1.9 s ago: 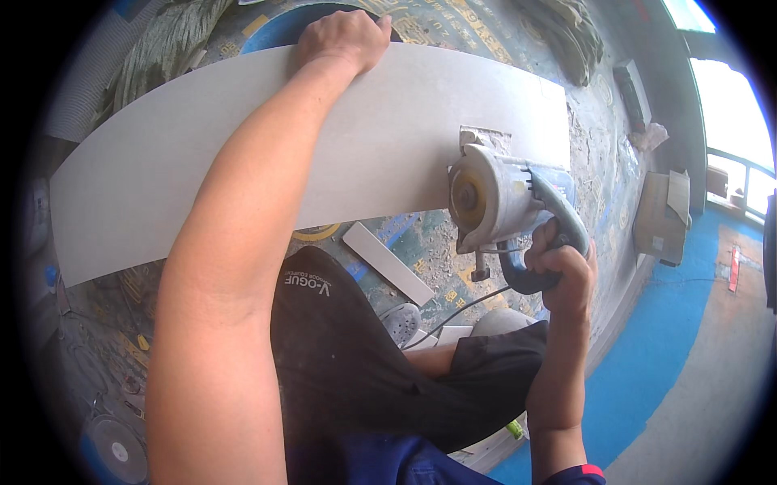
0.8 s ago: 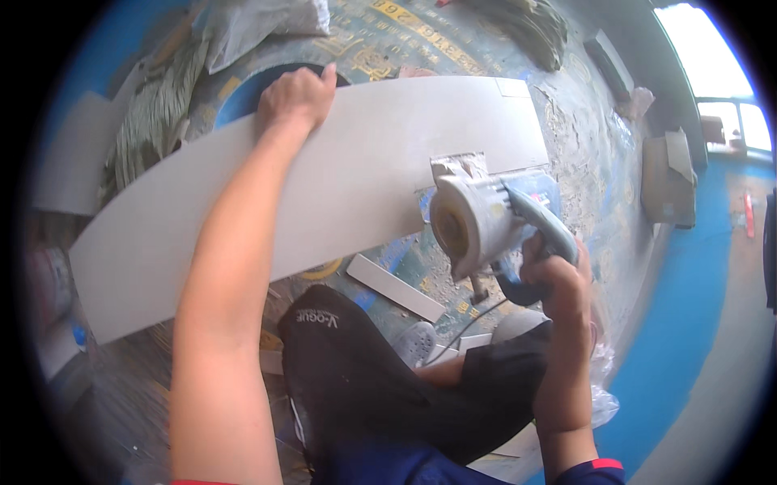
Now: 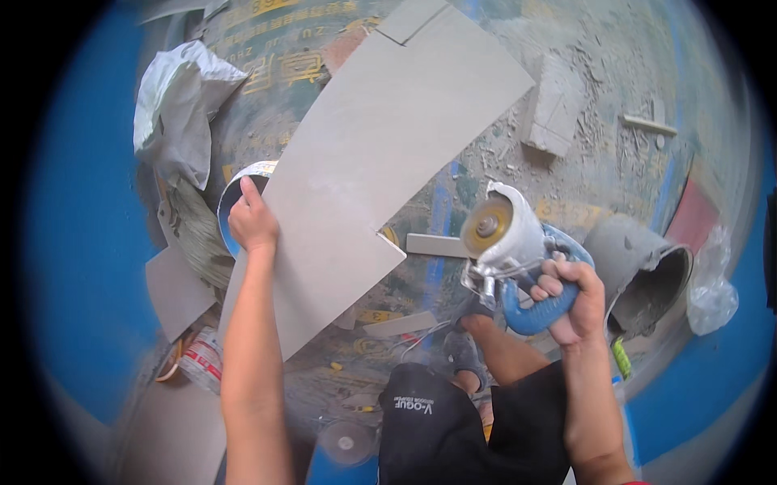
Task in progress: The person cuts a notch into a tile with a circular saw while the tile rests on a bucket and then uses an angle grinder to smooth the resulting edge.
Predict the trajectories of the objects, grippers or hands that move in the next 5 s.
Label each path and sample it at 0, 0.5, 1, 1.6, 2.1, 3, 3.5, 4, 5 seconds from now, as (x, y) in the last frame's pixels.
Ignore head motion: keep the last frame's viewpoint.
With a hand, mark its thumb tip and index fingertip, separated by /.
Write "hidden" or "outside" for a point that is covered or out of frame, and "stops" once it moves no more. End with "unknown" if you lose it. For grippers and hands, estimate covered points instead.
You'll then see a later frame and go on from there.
large grey tile: (348, 188) (347, 180) (350, 184) (346, 193) (345, 193) (358, 196) stops
circular saw with blue handle: (522, 255) (467, 257) (450, 245) (445, 246) (446, 246) (605, 212) (537, 41) (491, 17) (484, 22)
left hand: (246, 177)/(259, 195) (246, 174)/(261, 195) (248, 173)/(263, 194) (250, 173)/(267, 195) (251, 173)/(267, 194) (266, 183)/(276, 200) (269, 189)/(279, 206) (273, 193)/(283, 211) (274, 193)/(282, 215)
right hand: (565, 263)/(561, 259) (519, 254)/(513, 253) (505, 226)/(506, 234) (501, 221)/(502, 229) (500, 225)/(503, 232) (671, 273)/(662, 263) (579, 98)/(604, 91) (514, 54)/(536, 38) (511, 51)/(532, 38)

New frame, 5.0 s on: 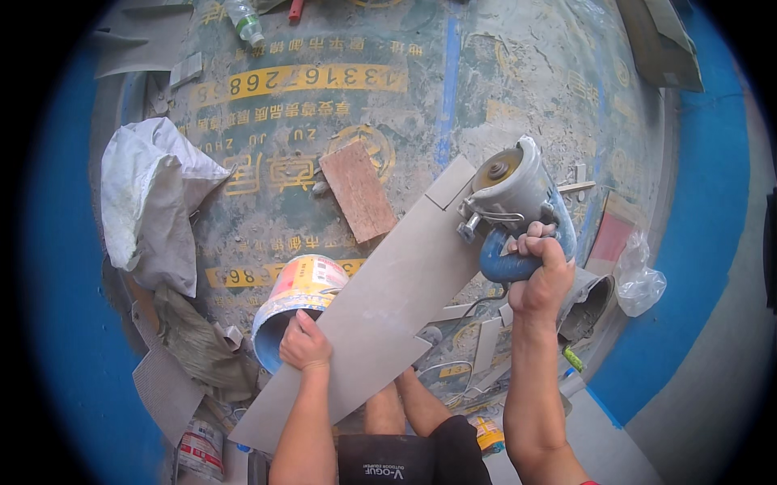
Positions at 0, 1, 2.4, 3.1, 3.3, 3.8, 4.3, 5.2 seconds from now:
circular saw with blue handle: (516, 210) (510, 211) (503, 215) (500, 218) (499, 219) (497, 222) (494, 224) (487, 227)
right hand: (534, 241)/(545, 230) (531, 239)/(541, 230) (525, 243)/(535, 232) (523, 249)/(533, 240) (521, 252)/(532, 239) (518, 254)/(528, 247) (516, 257)/(526, 243) (510, 261)/(521, 248)

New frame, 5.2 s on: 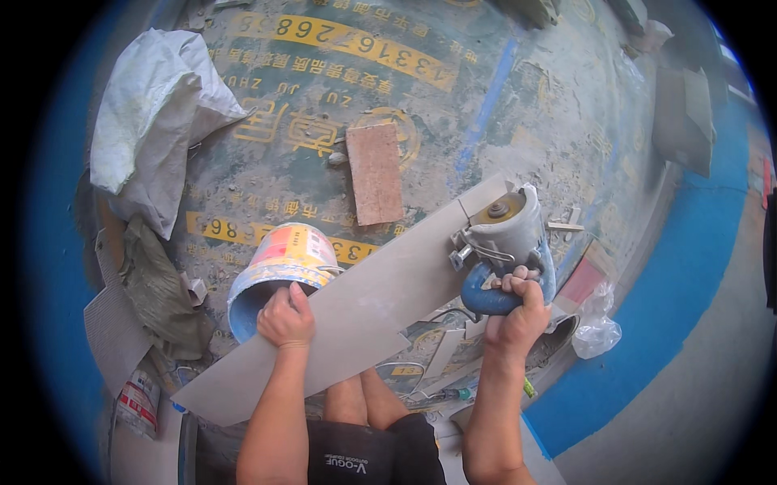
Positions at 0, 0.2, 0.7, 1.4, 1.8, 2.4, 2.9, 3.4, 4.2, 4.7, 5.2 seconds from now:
circular saw with blue handle: (505, 245) (504, 245) (546, 229) (569, 207) (524, 188) (515, 183) (513, 185) (512, 182) stops
left hand: (295, 284)/(292, 302) (294, 283)/(292, 302) (296, 282)/(293, 299) (288, 274)/(286, 291) stops
right hand: (518, 282)/(530, 273) (517, 282)/(529, 272) (563, 260)/(572, 253) (604, 257)/(601, 240) (561, 239)/(557, 218) (550, 232)/(543, 207) (549, 232)/(546, 214) (549, 232)/(536, 196) (551, 232)/(548, 217) (551, 226)/(549, 210) (553, 226)/(548, 209)

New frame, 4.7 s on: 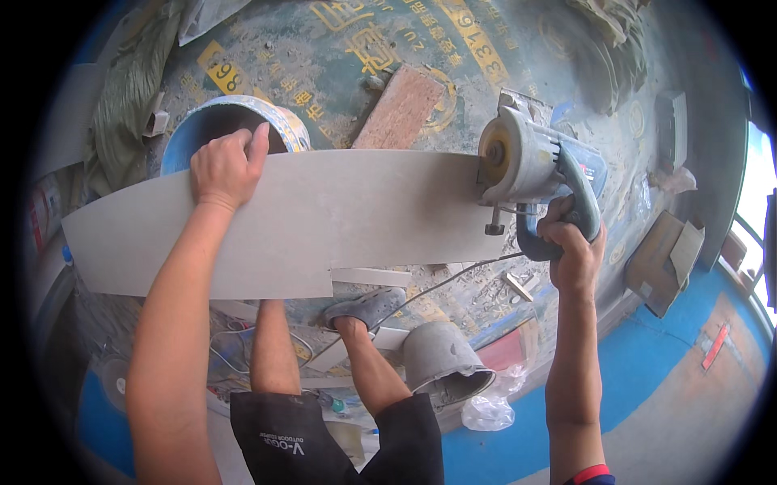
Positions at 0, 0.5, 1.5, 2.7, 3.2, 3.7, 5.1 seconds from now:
circular saw with blue handle: (539, 164) (537, 167) (533, 167) (579, 185) (516, 160) (509, 159) (516, 164)
left hand: (265, 128)/(245, 156) (264, 126)/(245, 156) (264, 126)/(244, 156) (265, 142)/(246, 165) (247, 140)/(234, 161) stops
right hand: (557, 227)/(560, 212) (558, 229)/(559, 213) (557, 226)/(559, 210) (624, 198)/(614, 187) (554, 128)/(552, 134) (539, 117)/(540, 122) (542, 125)/(543, 130)

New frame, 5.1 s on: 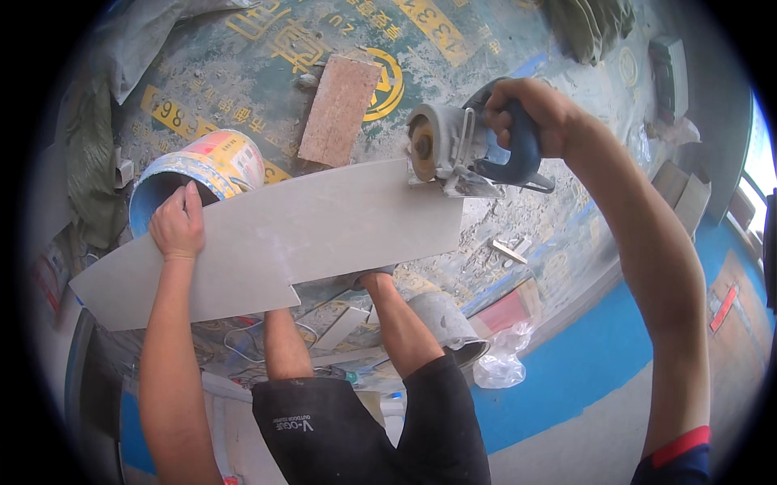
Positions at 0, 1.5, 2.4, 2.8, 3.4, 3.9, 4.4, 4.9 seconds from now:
large grey tile: (267, 245) (267, 245) (266, 241) (302, 236) (300, 250) (309, 257) (283, 221) (184, 120)
circular saw with blue handle: (467, 145) (458, 146) (532, 265) (485, 247) (467, 225) stops
left hand: (190, 184)/(189, 197) (191, 184)/(189, 200) (192, 186)/(188, 200) (185, 180)/(184, 186) (196, 186)/(185, 187) (197, 174)/(186, 172) (183, 129)/(176, 132) (170, 97)/(156, 84)
right hand: (489, 100)/(491, 106) (475, 98)/(479, 101) (565, 248)/(566, 253) (499, 263)/(497, 262) (449, 242)/(456, 242) (231, 286)/(225, 285) (242, 274)/(238, 277) (318, 366)/(312, 370)

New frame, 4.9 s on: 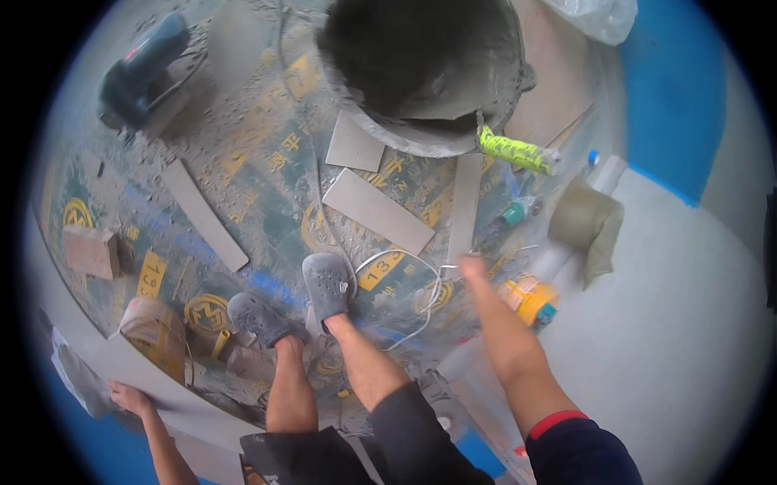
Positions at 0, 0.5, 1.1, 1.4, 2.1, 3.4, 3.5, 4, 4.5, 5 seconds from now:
large grey tile: (115, 370) (78, 386) (102, 375) (117, 349) (108, 329) (87, 350) stops
green and black angle grinder: (506, 219) (506, 219) (495, 278) (476, 327) (400, 401) hidden hidden hidden (95, 418) (93, 415)
left hand: (108, 379)/(112, 383) (93, 401)/(103, 407) (113, 391)/(107, 408) (141, 393)/(142, 400) (108, 375)/(130, 379) unknown
right hand: (454, 254)/(461, 260) (480, 221)/(476, 225) (497, 309)/(492, 304) (495, 373)/(492, 347) (438, 469)/(440, 420) unknown

